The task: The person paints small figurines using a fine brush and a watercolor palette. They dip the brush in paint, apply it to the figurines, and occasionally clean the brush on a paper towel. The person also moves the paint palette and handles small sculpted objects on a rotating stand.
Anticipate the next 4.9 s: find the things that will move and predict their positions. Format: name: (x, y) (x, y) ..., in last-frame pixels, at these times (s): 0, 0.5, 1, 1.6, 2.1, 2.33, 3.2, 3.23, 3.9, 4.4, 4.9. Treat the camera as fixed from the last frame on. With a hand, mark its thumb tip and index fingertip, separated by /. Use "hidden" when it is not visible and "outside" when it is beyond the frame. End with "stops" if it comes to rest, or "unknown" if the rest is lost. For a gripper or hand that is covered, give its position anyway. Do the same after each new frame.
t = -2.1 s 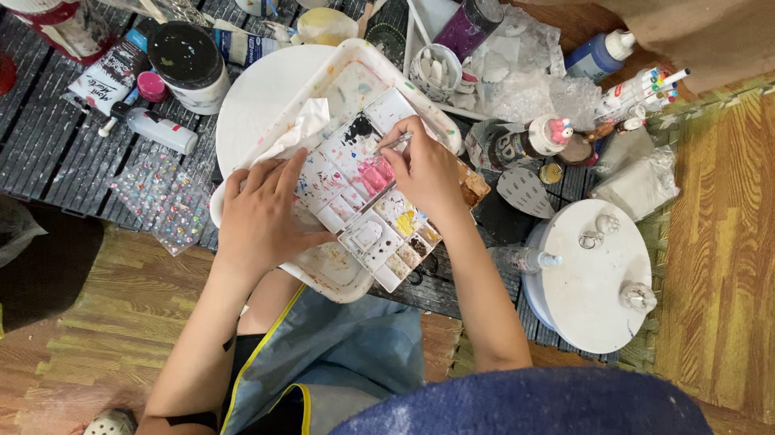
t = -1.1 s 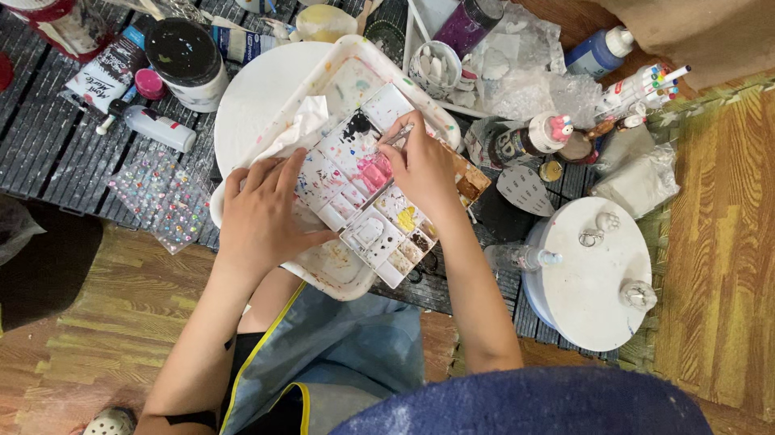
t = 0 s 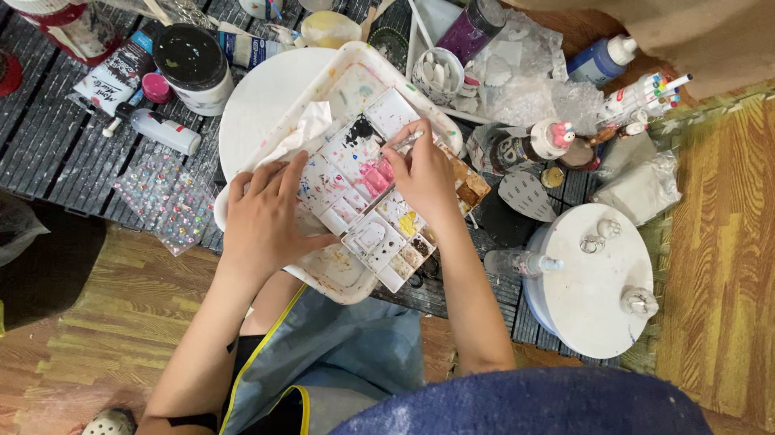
left hand: (333, 242)/(299, 153) (332, 244)/(300, 153) (331, 245)/(300, 154) (330, 246)/(304, 155) (330, 245)/(304, 156) (329, 244)/(303, 155) (320, 223)/(294, 155) (320, 221)/(294, 155) (326, 212)/(293, 157) stops

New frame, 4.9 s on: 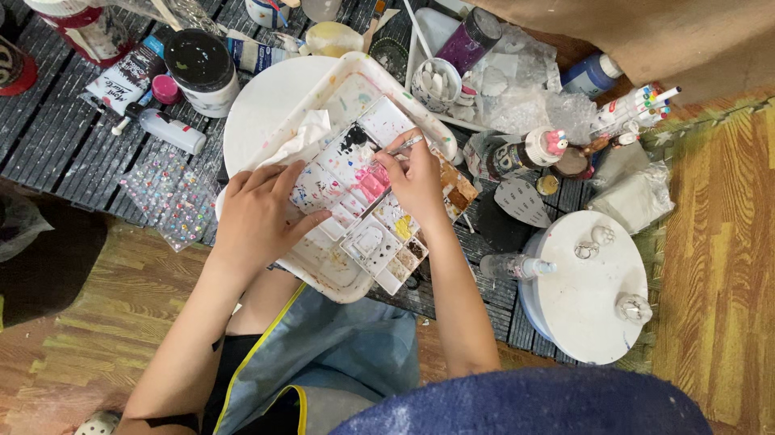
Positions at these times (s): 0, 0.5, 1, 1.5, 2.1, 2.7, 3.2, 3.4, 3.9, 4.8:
thin metal tool: (402, 147) (402, 146) (394, 149) (385, 159) (390, 162) (396, 153) (399, 154) (399, 155) (399, 156) (413, 200)
left hand: (328, 217)/(297, 164) (326, 216)/(297, 165) (325, 215)/(295, 164) (324, 215)/(294, 164) (321, 213)/(297, 164) (326, 206)/(321, 172) (339, 187)/(339, 189) (343, 190)/(339, 189) (339, 187)/(340, 184) (354, 213)/(361, 209)
right hand: (381, 153)/(394, 147) (379, 158)/(394, 150) (373, 163)/(386, 150) (364, 175)/(376, 163) (374, 172)/(386, 163) (381, 157)/(396, 152) (385, 157)/(401, 152) (385, 158)/(402, 152) (385, 157)/(402, 153) (400, 201)/(415, 198)

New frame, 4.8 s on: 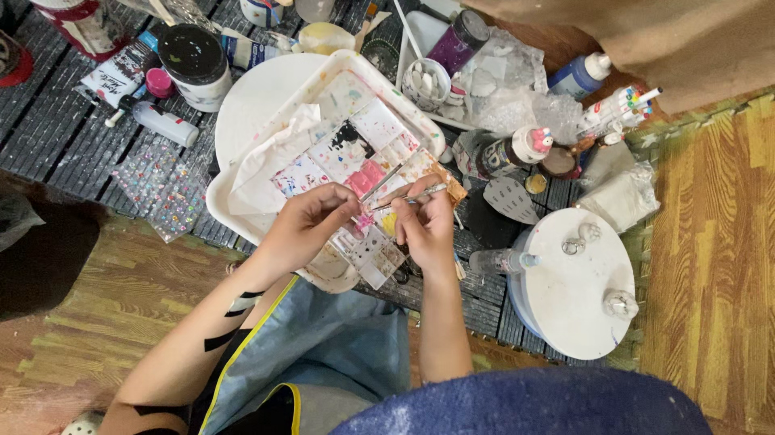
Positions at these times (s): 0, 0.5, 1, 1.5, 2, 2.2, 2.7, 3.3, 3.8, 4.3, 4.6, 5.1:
white folding paint palette: (368, 190) (368, 190) (368, 190) (368, 190) (367, 196) (366, 195) (367, 194) (372, 190) (373, 195) (370, 193) (375, 191) (361, 167)
thin metal tool: (412, 197) (419, 201) (387, 153) (371, 146) (389, 141) (392, 133) (384, 138) (456, 269) (416, 274) (418, 275) stops
left hand: (354, 209)/(361, 205) (336, 245)/(335, 237) (357, 349)/(372, 333) (333, 234)/(329, 204) (334, 211)/(330, 188) (333, 209)/(329, 187) (333, 211)/(328, 188) (366, 312)/(371, 250) (369, 304)/(372, 274) (370, 287)/(368, 260) (372, 281)/(371, 241) (328, 220)/(313, 198)
right hand: (399, 198)/(414, 195) (405, 202)/(417, 199) (370, 159)/(378, 148) (358, 156)/(366, 138) (375, 152)/(387, 140) (376, 146)/(390, 134) (368, 152)/(381, 136) (464, 264)/(460, 264) (419, 262)/(413, 268) stops

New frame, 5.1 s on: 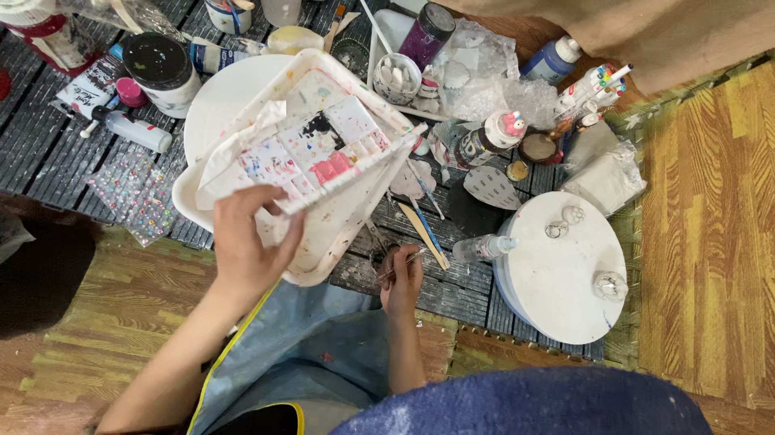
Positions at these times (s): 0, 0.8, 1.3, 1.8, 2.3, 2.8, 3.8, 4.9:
white folding paint palette: (327, 160) (314, 150) (327, 155) (461, 166) (561, 176) (582, 199) (595, 229) (542, 314)
thin metal tool: (406, 261) (403, 262) (466, 243) (546, 220) (661, 224) (642, 242) (656, 294) hidden
left hand: (298, 215)/(278, 193) (310, 214)/(271, 130) (312, 220)/(277, 142) (414, 205)/(440, 124) (546, 209)/(579, 106) (457, 189)/(473, 119) (444, 247)/(474, 191) (306, 290)/(306, 250)
right hand: (402, 253)/(397, 256) (396, 256)/(393, 262) (397, 246)/(386, 257) (527, 211)/(524, 220) (637, 215)/(629, 214) (624, 234)/(620, 237) (638, 285)/(629, 279) (595, 419)/(591, 418)

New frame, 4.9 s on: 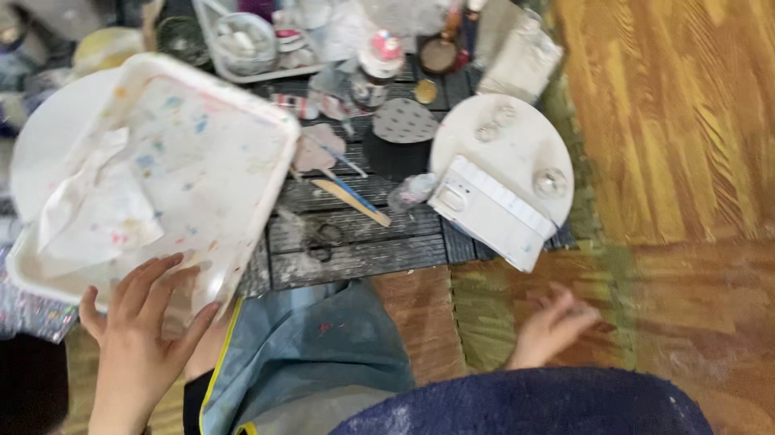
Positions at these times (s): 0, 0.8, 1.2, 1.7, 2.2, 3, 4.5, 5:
white folding paint palette: (492, 213) (492, 213) (492, 213) (492, 213) (528, 220) (321, 275) (326, 303) (329, 301)
paint-stained white tray: (157, 193) (181, 207) (213, 192) (287, 176) (275, 274) (269, 279) (279, 299) (286, 302)
small clay charm with key ring: (487, 130) (487, 130) (487, 130) (487, 130) (487, 130) (487, 130) (353, 228) (352, 231)
small clay paw charm: (505, 115) (505, 115) (505, 115) (505, 115) (505, 115) (505, 115) (505, 115) (492, 126)
left hand: (218, 308)/(196, 271) (121, 288)/(56, 263) (145, 303)/(79, 280) (169, 277)/(194, 264) (144, 276)/(178, 252) (146, 285)/(177, 269) (163, 297)/(186, 280) (170, 293)/(194, 280)
right hand: (574, 294)/(575, 292) (320, 244)/(324, 232) (304, 257)/(297, 249) (517, 273)/(509, 270) (561, 278)/(541, 265) (468, 222)/(465, 204) (505, 124)/(532, 103) (480, 138)/(503, 108)

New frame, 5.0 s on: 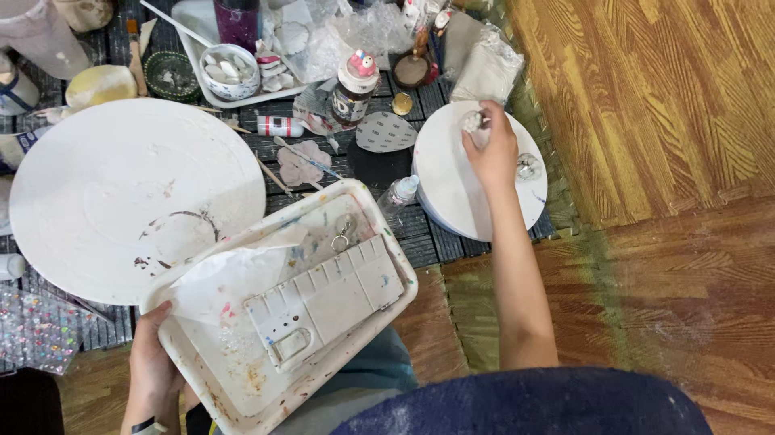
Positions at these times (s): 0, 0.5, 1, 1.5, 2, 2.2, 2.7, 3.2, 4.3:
white folding paint palette: (325, 302) (331, 316) (329, 294) (336, 210) (424, 203) (438, 204) (428, 192) (429, 182) (493, 188)
paint-stained white tray: (281, 307) (294, 315) (287, 301) (281, 203) (380, 192) (397, 192) (392, 182) (399, 170) (464, 175)
small clay charm with key ring: (344, 231) (344, 226) (345, 221) (367, 133) (442, 144) (454, 149) (442, 141) (450, 135) (501, 145)
small clay paw charm: (473, 121) (325, 261) (306, 246) (318, 153) (416, 153) (429, 156) (418, 149) (423, 138) (483, 146)
small clear spray bottle: (398, 196) (398, 196) (403, 195) (427, 244) (397, 281) (401, 281) (396, 276) (409, 260) (409, 260)
round white clay figurine: (527, 167) (527, 167) (527, 167) (527, 167) (527, 167) (527, 167) (527, 167) (557, 187) (564, 223)
left hand: (162, 306)/(186, 291) (176, 314)/(203, 291) (171, 306)/(181, 289) (151, 189)/(191, 173) (296, 157)/(309, 152) (318, 155)/(334, 150) (316, 148)/(334, 145) (304, 128)/(340, 131) (385, 142)/(386, 147)
right hand: (462, 132)/(482, 102) (329, 276)/(318, 247) (402, 202)/(409, 178) (425, 252)/(432, 233) (385, 282)/(400, 270) (387, 282)/(413, 274) (384, 286)/(411, 275) (522, 187)/(551, 172) (521, 227)/(556, 206)

